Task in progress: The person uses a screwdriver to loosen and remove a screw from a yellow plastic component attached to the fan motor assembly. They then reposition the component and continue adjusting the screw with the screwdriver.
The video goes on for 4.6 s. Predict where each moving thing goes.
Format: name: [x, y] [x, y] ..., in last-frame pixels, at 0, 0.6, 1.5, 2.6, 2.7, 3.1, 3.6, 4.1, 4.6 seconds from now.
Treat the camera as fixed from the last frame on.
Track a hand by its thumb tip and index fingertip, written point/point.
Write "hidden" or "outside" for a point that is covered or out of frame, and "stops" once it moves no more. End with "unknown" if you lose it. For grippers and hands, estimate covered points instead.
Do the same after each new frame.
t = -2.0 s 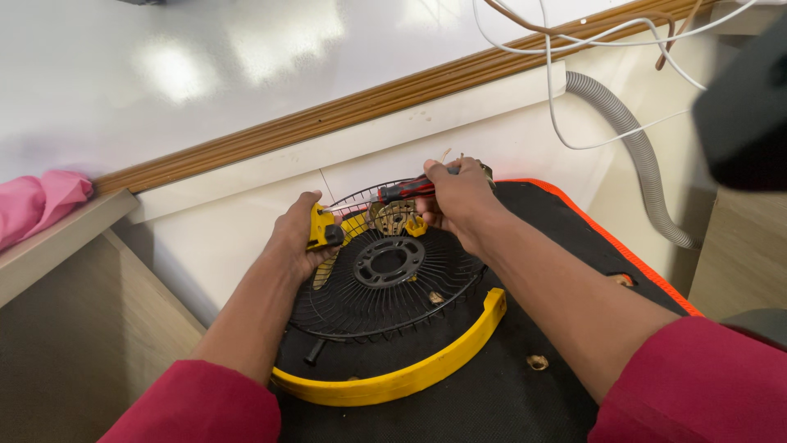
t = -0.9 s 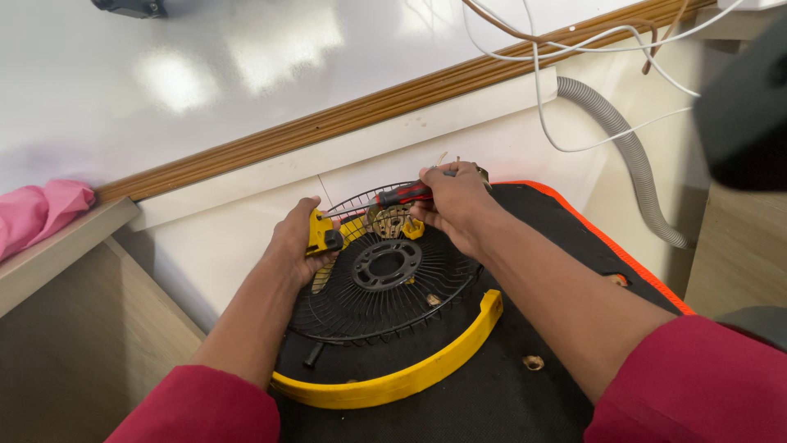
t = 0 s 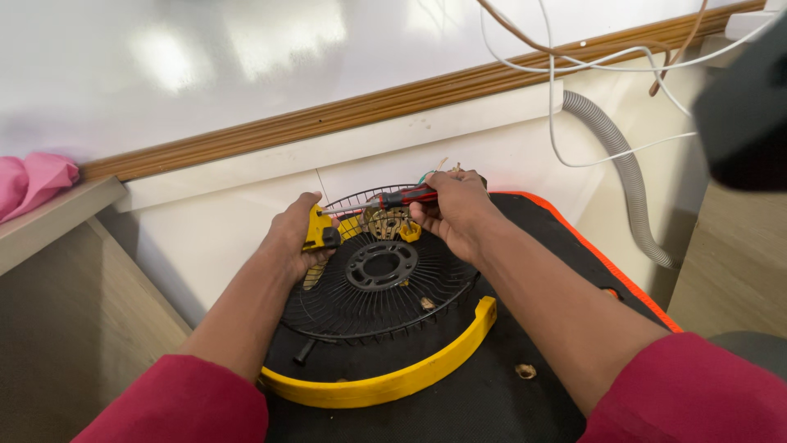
right hand: [430, 173]/[436, 179] [431, 172]/[437, 177] [429, 175]/[437, 183] [433, 165]/[427, 192] [432, 171]/[434, 184] [435, 163]/[424, 189] [426, 169]/[423, 185] [428, 171]/[429, 181] [430, 166]/[431, 181]

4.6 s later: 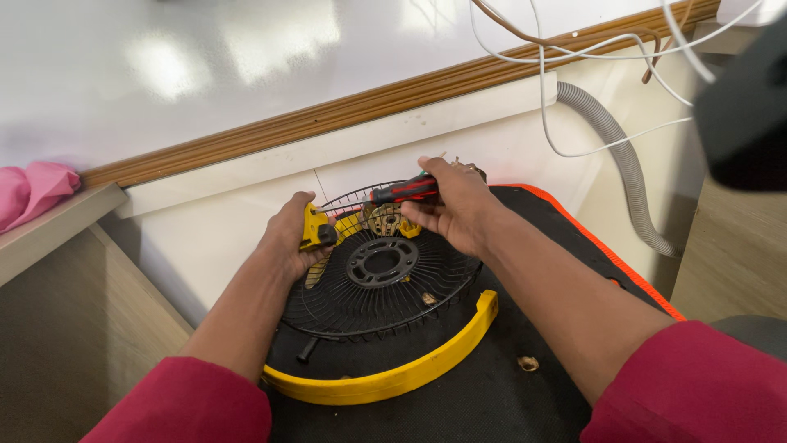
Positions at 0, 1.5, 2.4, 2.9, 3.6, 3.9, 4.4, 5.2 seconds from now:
right hand: [426, 163]/[427, 178] [421, 168]/[421, 177] [425, 170]/[420, 184] [425, 169]/[416, 190] [414, 171]/[427, 165] [417, 168]/[428, 176] stops

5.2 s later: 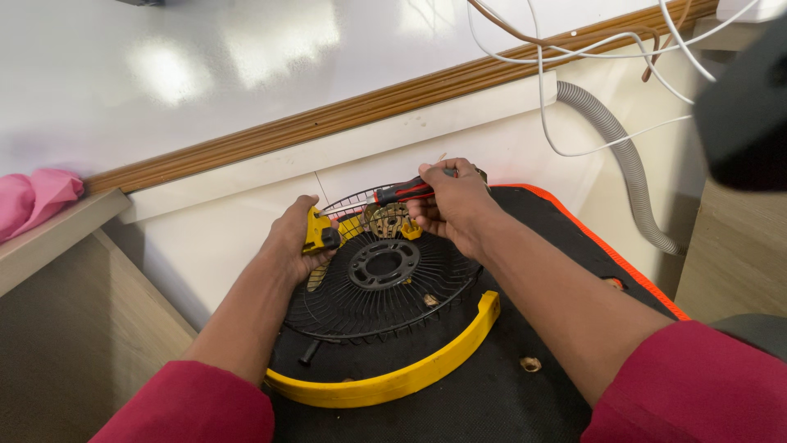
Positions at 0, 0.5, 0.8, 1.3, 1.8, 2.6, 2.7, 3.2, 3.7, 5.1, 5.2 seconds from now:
right hand: [424, 168]/[430, 175] [423, 170]/[424, 188] [424, 170]/[430, 177] [422, 172]/[428, 178] [422, 170]/[427, 176] [420, 170]/[429, 184] [424, 164]/[425, 192] [422, 175]/[435, 176] [415, 171]/[422, 158] [428, 170]/[424, 190] [427, 170]/[424, 190]

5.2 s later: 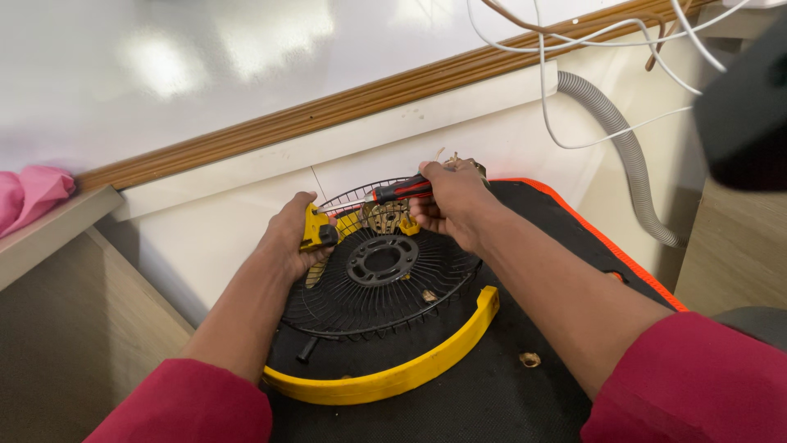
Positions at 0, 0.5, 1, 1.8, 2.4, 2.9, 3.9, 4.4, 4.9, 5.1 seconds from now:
red and black screwdriver: [387, 193] [388, 193] [389, 192] [389, 191] [389, 190] [387, 191] [375, 177] [383, 183] stops
right hand: [425, 164]/[422, 184] [424, 164]/[421, 187] [429, 156]/[420, 184] [424, 160]/[427, 172] [427, 163]/[430, 173] [425, 160]/[423, 182] [403, 146]/[415, 146] [417, 155]/[416, 156] [416, 156]/[423, 159] [419, 149]/[424, 164]

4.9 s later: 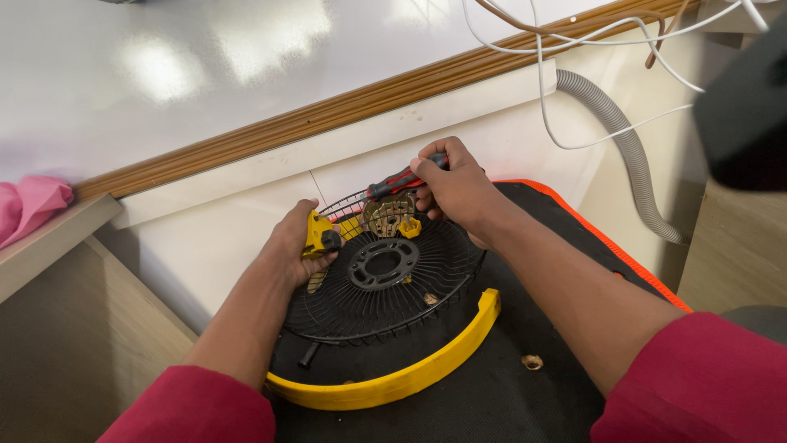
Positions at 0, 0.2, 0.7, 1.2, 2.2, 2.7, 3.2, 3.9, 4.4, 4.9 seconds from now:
red and black screwdriver: [384, 187] [384, 189] [387, 191] [387, 192] [396, 193] [390, 200] [386, 190] [373, 166] [383, 163] [384, 170]
right hand: [415, 161]/[421, 163] [417, 154]/[423, 168] [426, 159]/[427, 171] [416, 160]/[427, 176] [430, 160]/[440, 159] [438, 169]/[430, 185] [432, 162]/[430, 172] [410, 129]/[421, 111] [402, 136]/[429, 114] [414, 138]/[438, 131]

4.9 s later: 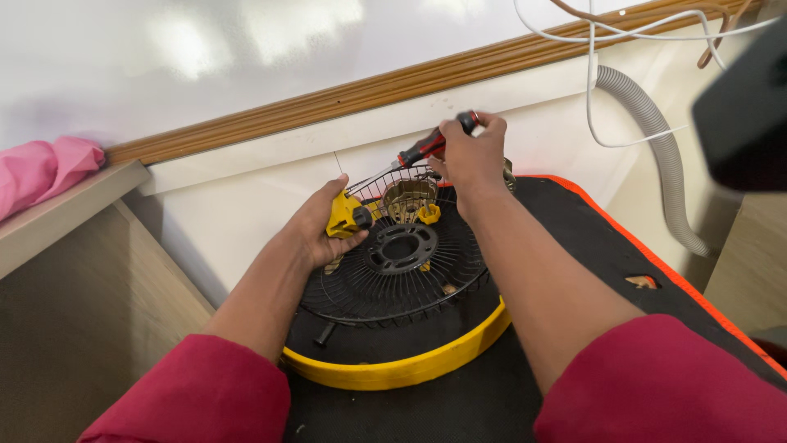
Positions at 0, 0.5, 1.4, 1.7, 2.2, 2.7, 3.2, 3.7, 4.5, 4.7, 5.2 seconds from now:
red and black screwdriver: [412, 155] [408, 161] [409, 164] [413, 171] stops
right hand: [445, 123]/[470, 116] [437, 127]/[455, 136] [440, 138]/[458, 122] [448, 137]/[457, 144] [448, 136]/[460, 146] [444, 141]/[455, 132] [448, 141]/[458, 136] [444, 146]/[458, 141] [442, 136]/[464, 144] stops

